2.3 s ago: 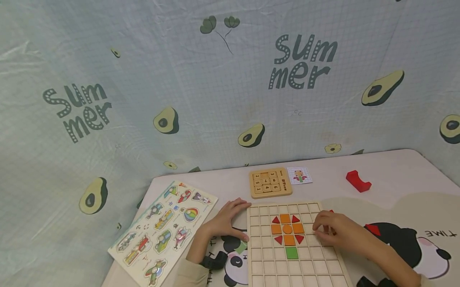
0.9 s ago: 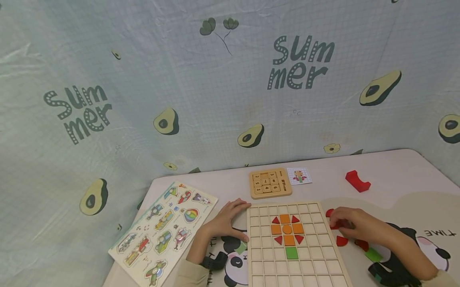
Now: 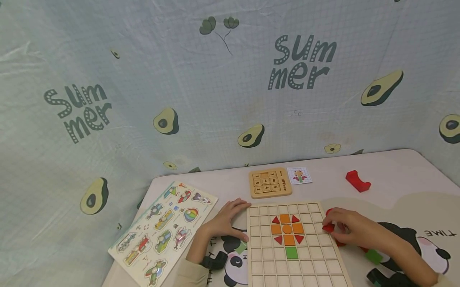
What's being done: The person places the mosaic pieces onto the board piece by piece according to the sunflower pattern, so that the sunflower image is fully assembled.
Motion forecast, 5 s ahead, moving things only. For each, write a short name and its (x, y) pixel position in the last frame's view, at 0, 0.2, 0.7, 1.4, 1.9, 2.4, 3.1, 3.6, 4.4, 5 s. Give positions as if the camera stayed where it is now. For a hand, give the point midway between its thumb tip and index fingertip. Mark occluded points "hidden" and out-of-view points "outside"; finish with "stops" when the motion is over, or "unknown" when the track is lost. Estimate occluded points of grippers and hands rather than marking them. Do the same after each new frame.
red quarter-circle mosaic piece: (328, 228) (324, 233) (311, 247) (304, 254) stops
red quarter-circle mosaic piece: hidden hidden (348, 222) (348, 222) (348, 222) (348, 222) (348, 222) (347, 221) (346, 222) (333, 231)
right hand: (323, 232) (318, 237) (306, 250) (301, 258) (301, 259) (304, 254) (328, 233) (339, 228) (335, 228) (323, 239)

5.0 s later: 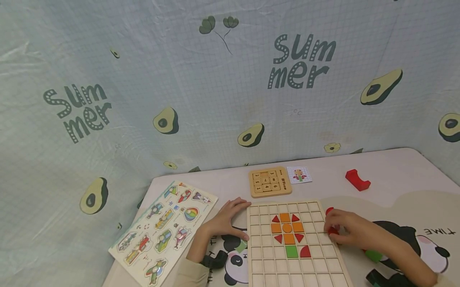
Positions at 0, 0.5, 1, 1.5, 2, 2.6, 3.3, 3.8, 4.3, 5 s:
red quarter-circle mosaic piece: (333, 230) (322, 243) (317, 249) stops
red quarter-circle mosaic piece: hidden hidden hidden hidden hidden (341, 239) (340, 236) (335, 232) (320, 241) (300, 250)
right hand: (323, 237) (313, 250) (309, 254) (309, 253) (318, 240) (333, 243) (333, 240) (327, 236) (312, 246) (294, 256)

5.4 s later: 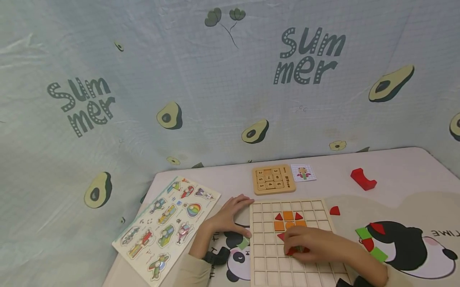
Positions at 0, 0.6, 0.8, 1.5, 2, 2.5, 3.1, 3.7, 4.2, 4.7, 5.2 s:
red quarter-circle mosaic piece: (291, 250) (282, 251) stops
red quarter-circle mosaic piece: (334, 210) (334, 210) (334, 210) (334, 210) (334, 210) (334, 210) (335, 210) (338, 211) (331, 210) (318, 216) (305, 228)
right hand: (287, 257) (280, 255) (280, 255) (285, 249) (301, 234) (314, 222) (326, 215) (332, 216) (324, 212) (311, 220) (298, 232)

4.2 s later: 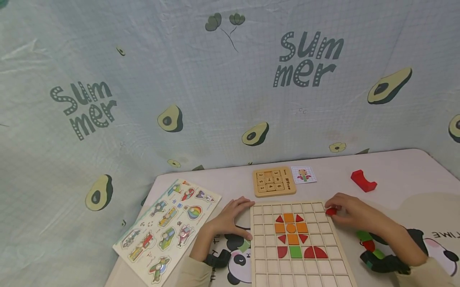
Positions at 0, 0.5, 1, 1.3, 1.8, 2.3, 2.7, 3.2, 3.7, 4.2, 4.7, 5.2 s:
red quarter-circle mosaic piece: (331, 211) (319, 218) (306, 229) (298, 238) (281, 248) (271, 252) stops
right hand: (324, 214) (312, 222) (299, 234) (292, 241) (277, 252) (268, 255) (269, 259) (273, 258) (277, 257) (278, 256) (284, 248) (279, 254)

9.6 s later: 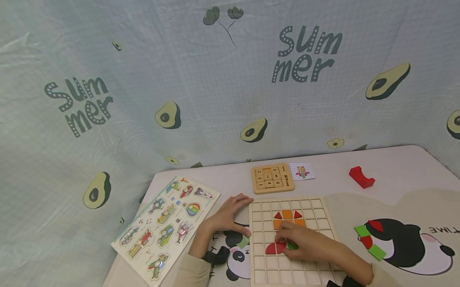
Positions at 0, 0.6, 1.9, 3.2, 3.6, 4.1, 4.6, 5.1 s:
right hand: (276, 249) (274, 249) (274, 247) (276, 239) (276, 238) (289, 230) (313, 225) (330, 230)

